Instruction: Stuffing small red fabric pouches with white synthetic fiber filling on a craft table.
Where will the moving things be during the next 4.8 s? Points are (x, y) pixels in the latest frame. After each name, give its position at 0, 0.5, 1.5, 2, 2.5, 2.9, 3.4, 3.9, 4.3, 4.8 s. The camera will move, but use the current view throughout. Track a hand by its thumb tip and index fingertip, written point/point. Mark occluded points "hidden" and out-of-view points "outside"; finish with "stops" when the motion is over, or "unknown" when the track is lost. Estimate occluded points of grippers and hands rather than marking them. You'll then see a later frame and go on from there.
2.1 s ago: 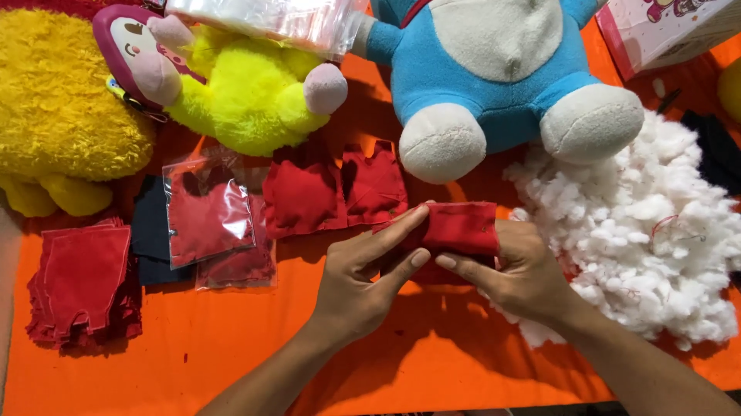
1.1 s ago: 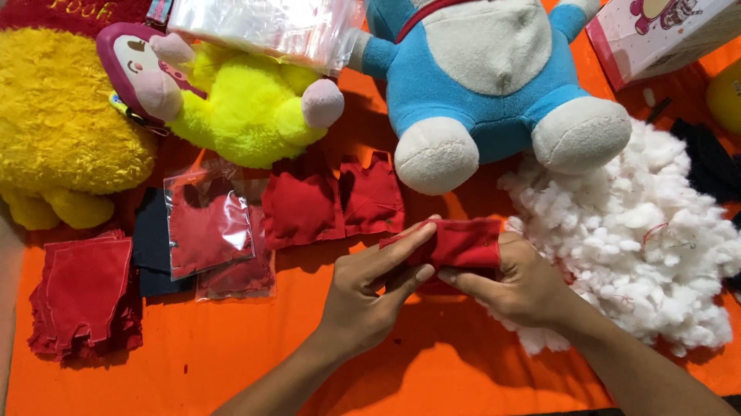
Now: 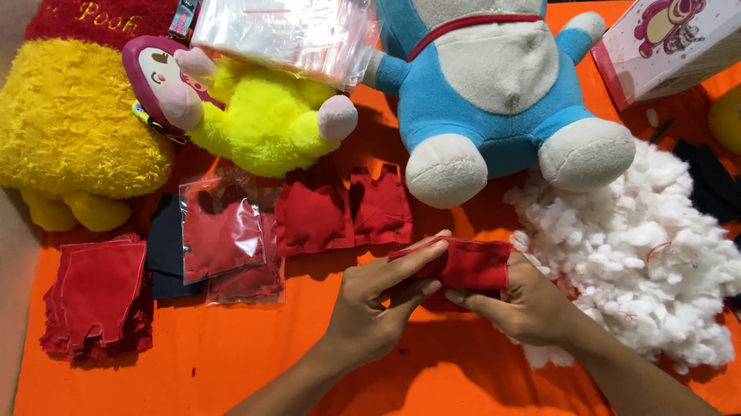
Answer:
red fabric pouch: (457, 269) (445, 266) (444, 277) (442, 277) (441, 275) (439, 272) (445, 284) stops
left hand: (438, 284)/(443, 242) (438, 280)/(431, 219) (446, 297)/(441, 258) (436, 282)/(434, 272) (436, 278)/(433, 270) (431, 275)/(428, 270) (440, 283)/(435, 279) stops
right hand: (453, 299)/(435, 292) (460, 284)/(447, 265) (468, 285)/(460, 283) (486, 281)/(473, 275) (556, 243)/(546, 211) (535, 255)/(522, 223) (531, 282)/(513, 256) (530, 290)/(516, 268) (539, 292)/(523, 286) (520, 280)/(523, 272)

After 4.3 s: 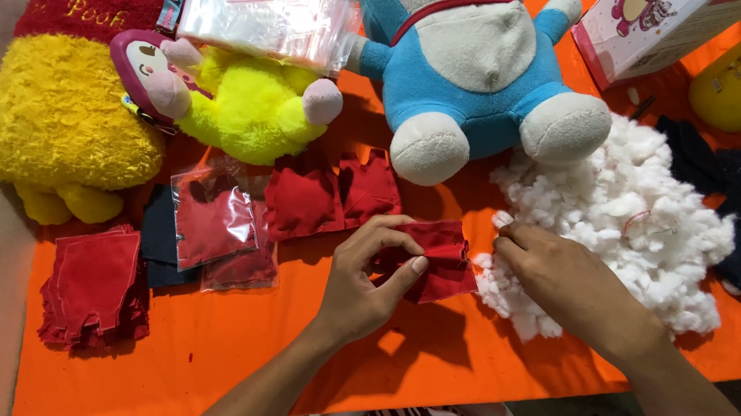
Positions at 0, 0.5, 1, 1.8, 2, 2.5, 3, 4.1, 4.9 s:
small tuft of white fiber filling: (501, 220) (500, 220) (482, 218) (454, 214) (452, 217) hidden hidden hidden (468, 238)
right hand: (525, 269)/(510, 264) (507, 258)/(509, 249) (515, 245)/(499, 227) (471, 244)/(466, 227) (470, 246)/(465, 230) (463, 257)/(461, 241) (471, 244)/(463, 221) (497, 232)/(456, 208) (477, 240)/(465, 229)

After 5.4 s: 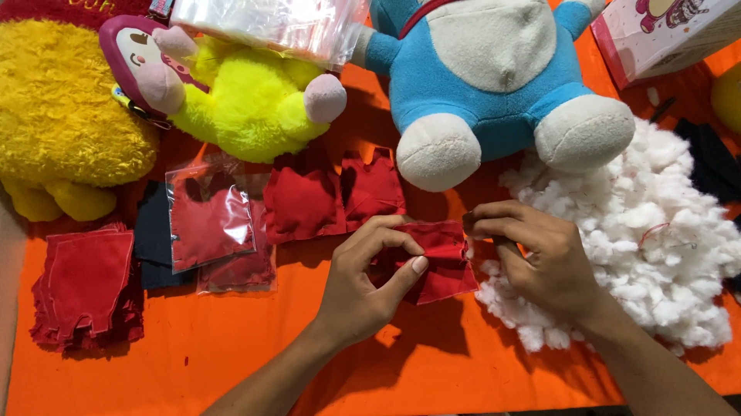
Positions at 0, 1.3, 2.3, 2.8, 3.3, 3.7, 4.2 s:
small tuft of white fiber filling: (469, 246) hidden (472, 235) (469, 224) hidden hidden hidden
right hand: (499, 242)/(472, 227) (479, 248)/(471, 231) (492, 235)/(479, 225) (483, 234)/(480, 224) (495, 241)/(475, 242) (470, 249)/(470, 231) (467, 245)/(461, 249)

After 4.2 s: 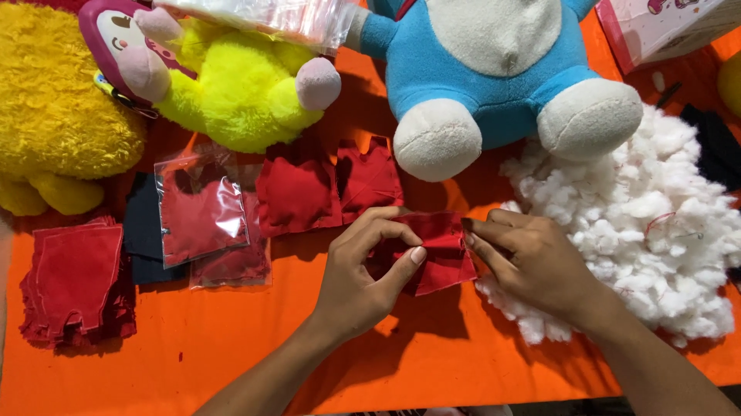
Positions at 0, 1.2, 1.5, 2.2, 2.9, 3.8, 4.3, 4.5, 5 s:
red fabric pouch: (427, 252) (427, 253) (427, 252) (423, 246) (421, 247) (431, 257) (431, 257) (435, 255) (445, 237)
left hand: (420, 250)/(416, 245) (418, 251)/(415, 246) (419, 252)/(416, 247) (416, 246)/(413, 241) (416, 249)/(414, 244) (425, 259)/(421, 253) (429, 262)/(427, 252) (440, 271)/(429, 236) (437, 266)/(438, 241)
right hand: (466, 236)/(460, 241) (507, 241)/(483, 238) (483, 216)/(470, 198) (478, 232)/(464, 219) (472, 230)/(459, 224) (476, 251)/(472, 239) (464, 281)/(456, 255) (461, 275)/(435, 257) (466, 265)/(469, 237)

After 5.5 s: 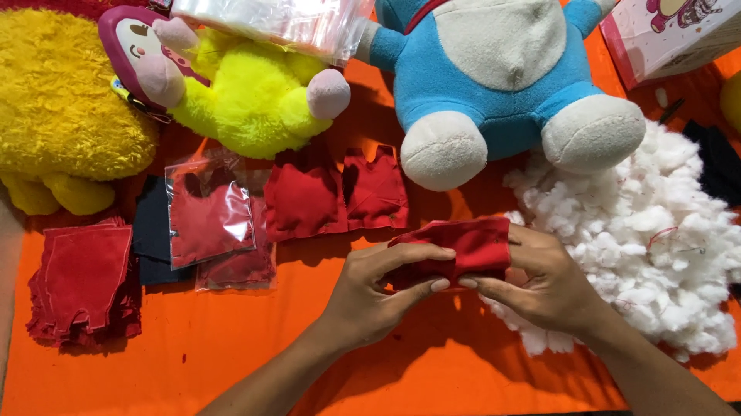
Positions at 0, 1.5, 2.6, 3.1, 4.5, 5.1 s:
right hand: (463, 287)/(454, 262) (462, 295)/(449, 272) (463, 300)/(460, 301) (462, 296)/(485, 310) (460, 283)/(448, 261) (459, 287)/(444, 269)

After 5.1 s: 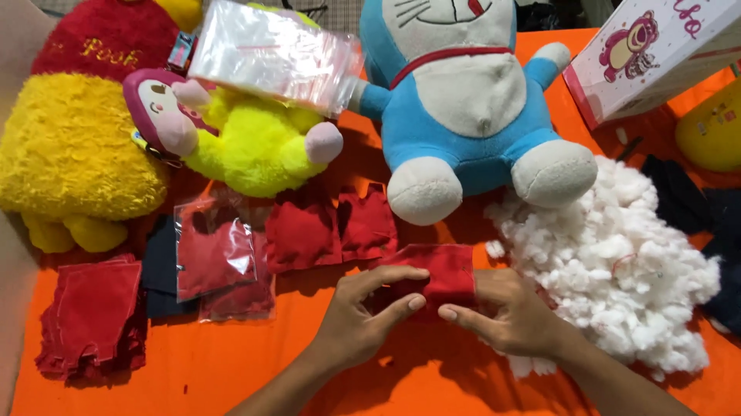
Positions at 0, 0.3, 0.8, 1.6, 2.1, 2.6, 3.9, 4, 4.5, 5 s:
red fabric pouch: (425, 281) (423, 279) (423, 280) (426, 285) (400, 271) (397, 270) (410, 281) (410, 281) (425, 281) (431, 289)
left hand: (423, 298)/(427, 275) (420, 294)/(426, 275) (419, 293)/(426, 276) (420, 296)/(432, 275) (404, 280)/(401, 259) (395, 271)/(397, 265) (414, 288)/(407, 267) (413, 289)/(407, 266) (411, 293)/(420, 282) (421, 302)/(425, 290)
right hand: (441, 312)/(428, 295) (441, 310)/(428, 293) (440, 312)/(429, 290) (439, 319)/(433, 310) (447, 288)/(438, 270) (459, 270)/(446, 256) (453, 303)/(443, 278) (454, 301)/(447, 276) (448, 295)/(446, 278) (449, 325)/(435, 311)

